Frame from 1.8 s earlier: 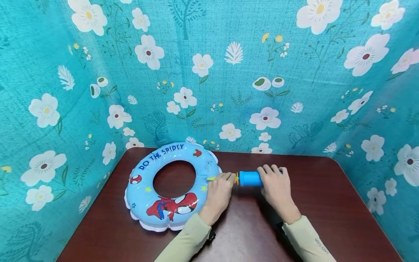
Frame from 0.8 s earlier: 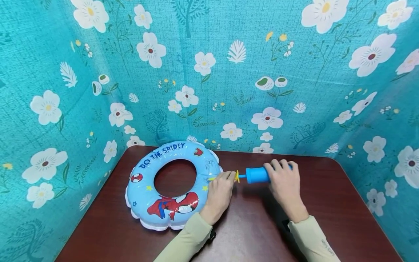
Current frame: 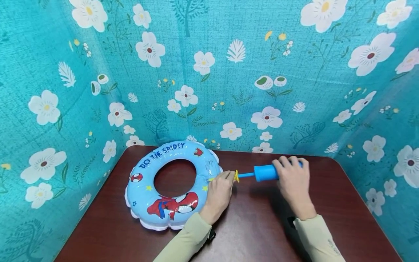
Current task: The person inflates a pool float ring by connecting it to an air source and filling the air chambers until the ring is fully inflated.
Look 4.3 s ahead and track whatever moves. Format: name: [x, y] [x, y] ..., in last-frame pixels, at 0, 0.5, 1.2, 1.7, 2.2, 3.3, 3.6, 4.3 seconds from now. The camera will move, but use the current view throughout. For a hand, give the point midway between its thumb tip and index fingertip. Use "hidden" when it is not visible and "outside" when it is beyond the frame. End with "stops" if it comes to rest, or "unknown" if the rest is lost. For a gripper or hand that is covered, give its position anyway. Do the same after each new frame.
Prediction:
blue hand air pump with yellow nozzle: [265, 173] [267, 172] [256, 175] [276, 171] [257, 174] [260, 175] [279, 172] [257, 176]
right hand: [280, 169] [282, 169] [270, 171] [293, 168] [270, 172] [274, 171] [296, 168] [273, 172]

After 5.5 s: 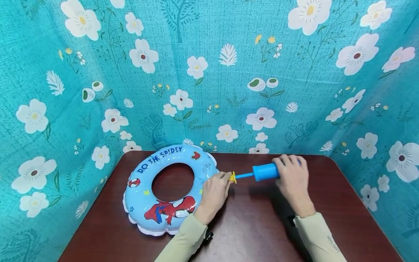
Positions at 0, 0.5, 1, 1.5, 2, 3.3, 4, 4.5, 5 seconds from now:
blue hand air pump with yellow nozzle: [264, 172] [262, 173] [261, 174] [259, 174] [265, 173] [277, 170] [259, 174] [276, 171] [249, 178]
right hand: [281, 167] [278, 169] [277, 170] [275, 170] [282, 169] [294, 167] [273, 171] [292, 169] [261, 174]

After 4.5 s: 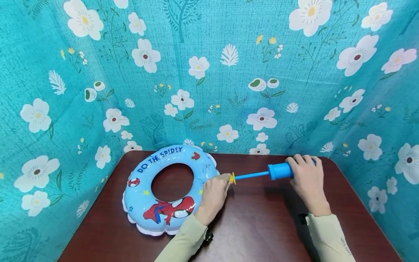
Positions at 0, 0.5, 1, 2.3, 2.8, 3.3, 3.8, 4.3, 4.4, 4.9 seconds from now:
blue hand air pump with yellow nozzle: [277, 172] [249, 178] [275, 171] [249, 178] [277, 171] [251, 177] [264, 172] [268, 171] [272, 171] [254, 175]
right hand: [293, 170] [262, 174] [290, 168] [264, 172] [293, 168] [266, 172] [279, 169] [284, 168] [287, 167] [269, 171]

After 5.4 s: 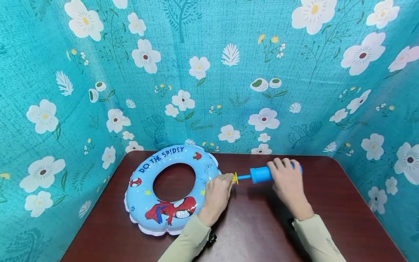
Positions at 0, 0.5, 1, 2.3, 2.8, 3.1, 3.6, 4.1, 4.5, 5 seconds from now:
blue hand air pump with yellow nozzle: [261, 175] [271, 173] [256, 176] [255, 177] [279, 171] [258, 176] [250, 178] stops
left hand: [238, 180] [238, 178] [237, 183] [238, 181] [238, 179] [238, 179] [238, 179] [225, 181] [210, 183] [209, 185]
right hand: [277, 171] [287, 169] [271, 172] [269, 174] [295, 169] [272, 173] [262, 175] [262, 175] [260, 178] [252, 178]

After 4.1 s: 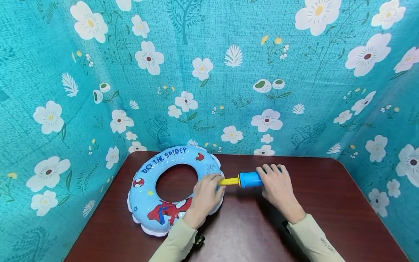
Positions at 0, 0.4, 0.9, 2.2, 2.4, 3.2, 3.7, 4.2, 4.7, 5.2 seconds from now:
blue hand air pump with yellow nozzle: [253, 179] [251, 180] [251, 179] [257, 182] [259, 182] [281, 179] [301, 184] [316, 193] [327, 196] [329, 197]
left hand: [228, 182] [212, 184] stops
right hand: [264, 177] [262, 179] [255, 180] [243, 183] [245, 182] [273, 177] [295, 179] [313, 181] [325, 185] [327, 185]

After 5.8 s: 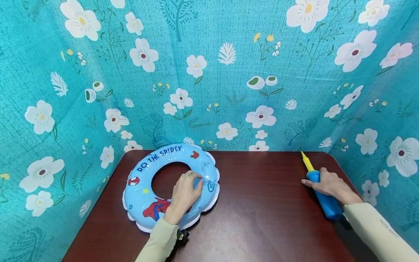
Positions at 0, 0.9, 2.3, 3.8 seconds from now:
right hand: [319, 178] [270, 169] [213, 184] [207, 183]

